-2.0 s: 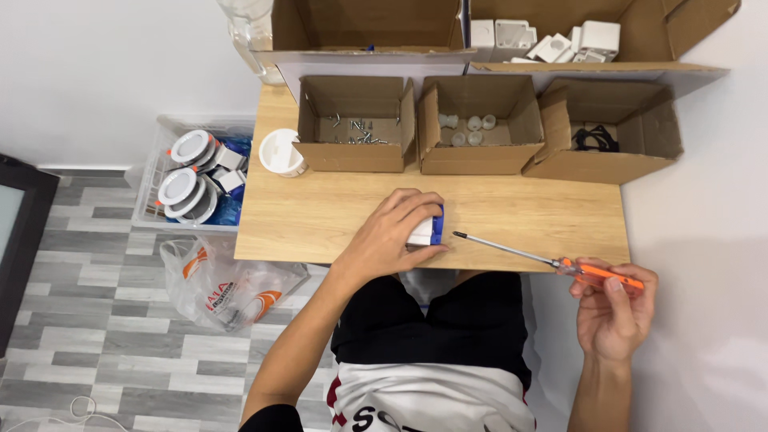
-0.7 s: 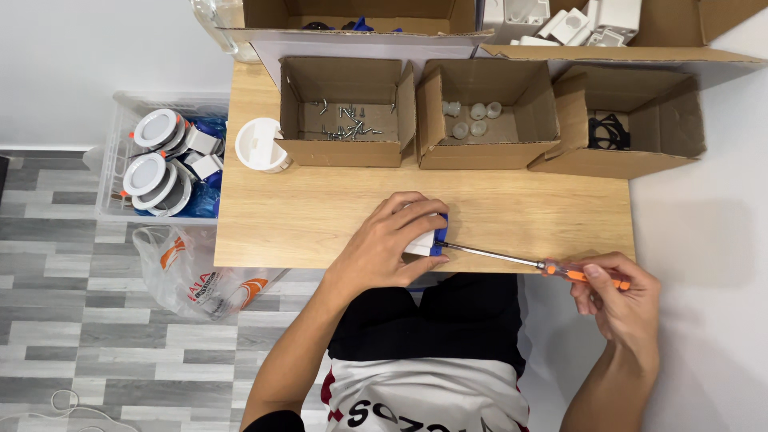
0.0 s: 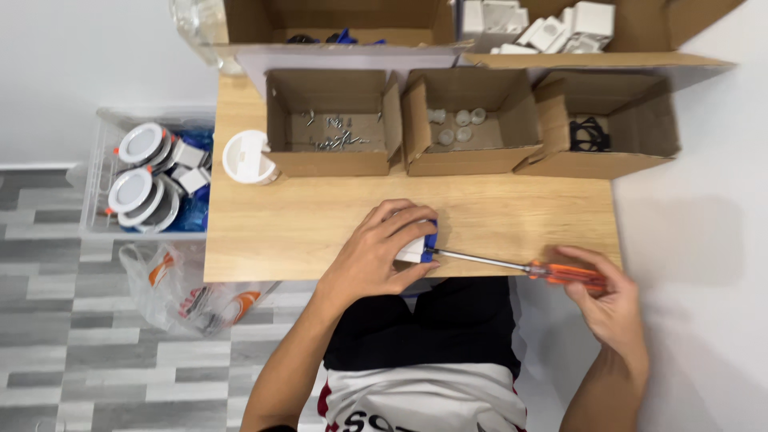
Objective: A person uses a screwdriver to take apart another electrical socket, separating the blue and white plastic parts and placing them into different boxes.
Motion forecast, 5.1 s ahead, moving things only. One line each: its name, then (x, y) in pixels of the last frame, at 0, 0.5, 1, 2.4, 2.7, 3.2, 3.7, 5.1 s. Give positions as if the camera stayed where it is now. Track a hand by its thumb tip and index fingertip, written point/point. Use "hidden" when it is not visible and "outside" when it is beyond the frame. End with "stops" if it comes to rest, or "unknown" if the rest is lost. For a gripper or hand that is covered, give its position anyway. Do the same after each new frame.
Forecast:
orange-handled screwdriver: (522, 268) (521, 261) (525, 260) (520, 271) (511, 275) (518, 280) (517, 279) (430, 242)
small metal screw: (430, 250) (432, 247) (427, 239) (426, 237) (425, 237) (423, 244) (422, 243) (374, 168)
left hand: (438, 261)/(433, 234) (439, 262)/(436, 231) (441, 263)/(434, 236) (431, 269)/(435, 237) (433, 268)/(436, 238) (435, 264)/(431, 239) (436, 262)/(430, 236) (355, 184)/(413, 154)
right hand: (565, 278)/(561, 251) (560, 286)/(572, 277) (567, 283)/(572, 270) (552, 304)/(564, 293) (573, 280)/(543, 283) (544, 320)/(559, 277) (550, 307)/(562, 297) (465, 297)/(465, 268)

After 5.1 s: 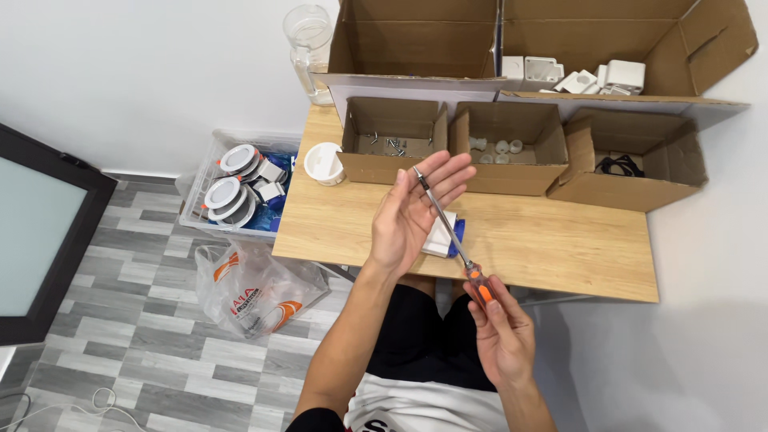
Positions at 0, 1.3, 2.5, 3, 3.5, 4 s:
orange-handled screwdriver: (461, 251) (513, 257) (570, 282) (564, 281) (559, 287) (557, 285)
left hand: (401, 170)/(448, 155) (427, 151)/(433, 131) (466, 258)/(463, 240) stops
right hand: (489, 306)/(491, 279) (539, 305)/(535, 283) (643, 292)/(634, 294) (630, 290)/(624, 293) (624, 284)/(608, 311) (599, 309)/(610, 299)

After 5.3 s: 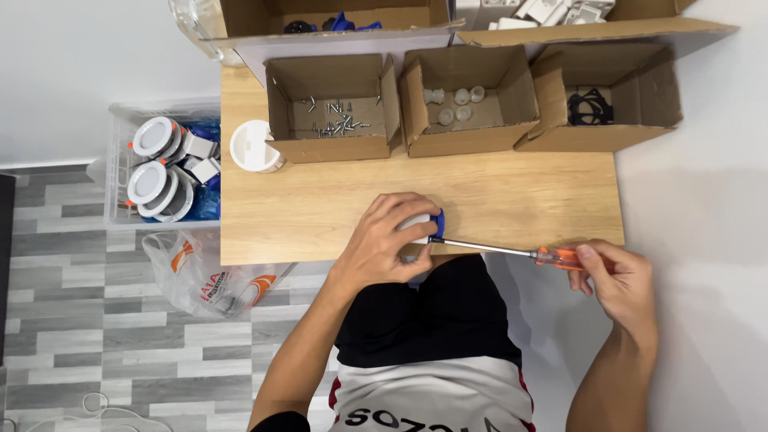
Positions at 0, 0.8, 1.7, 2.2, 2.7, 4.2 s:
right hand: (582, 246)/(561, 252) (577, 233)/(572, 228) (577, 246)/(580, 234) (584, 232)/(562, 241) (583, 264)/(594, 271) (571, 266)/(584, 249)

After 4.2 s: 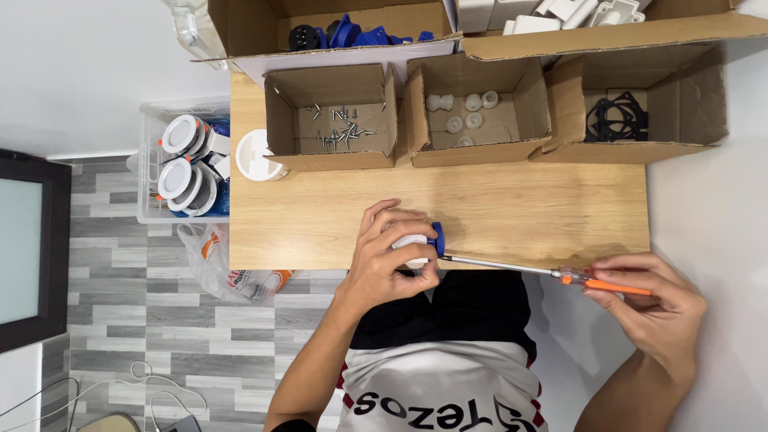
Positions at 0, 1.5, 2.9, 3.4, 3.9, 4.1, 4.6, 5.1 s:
orange-handled screwdriver: (551, 272) (463, 235) (577, 227) (568, 244) (552, 245) (550, 244) (547, 247) (544, 244)
blue and white electrical socket: (418, 246) (416, 250) (409, 243) (419, 211) stops
small metal screw: (444, 257) (389, 158) hidden hidden hidden hidden hidden hidden
left hand: (433, 253)/(433, 261) (383, 170)/(423, 136) (432, 276)/(425, 203) (441, 232)/(434, 208) (439, 231)/(439, 215) (438, 230)/(440, 217) (431, 230)/(441, 220) (428, 229)/(440, 221)
right hand: (586, 291)/(601, 274) (483, 278)/(499, 243) (629, 265)/(644, 245) (643, 254)/(647, 247) (618, 250)/(623, 247) (616, 244)/(615, 244) (602, 247)/(603, 249) (580, 262)/(592, 256)

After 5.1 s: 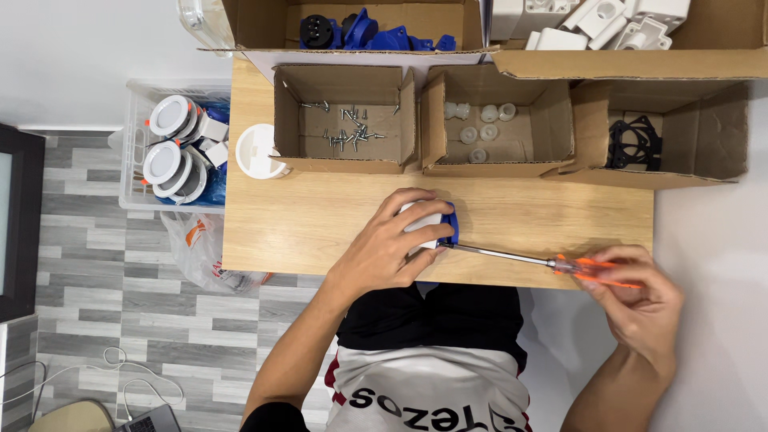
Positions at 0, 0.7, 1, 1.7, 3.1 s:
right hand: (584, 282)/(597, 278) (583, 286)/(602, 265) (597, 271)/(587, 261) (598, 271)/(590, 260) (606, 264)/(587, 261)

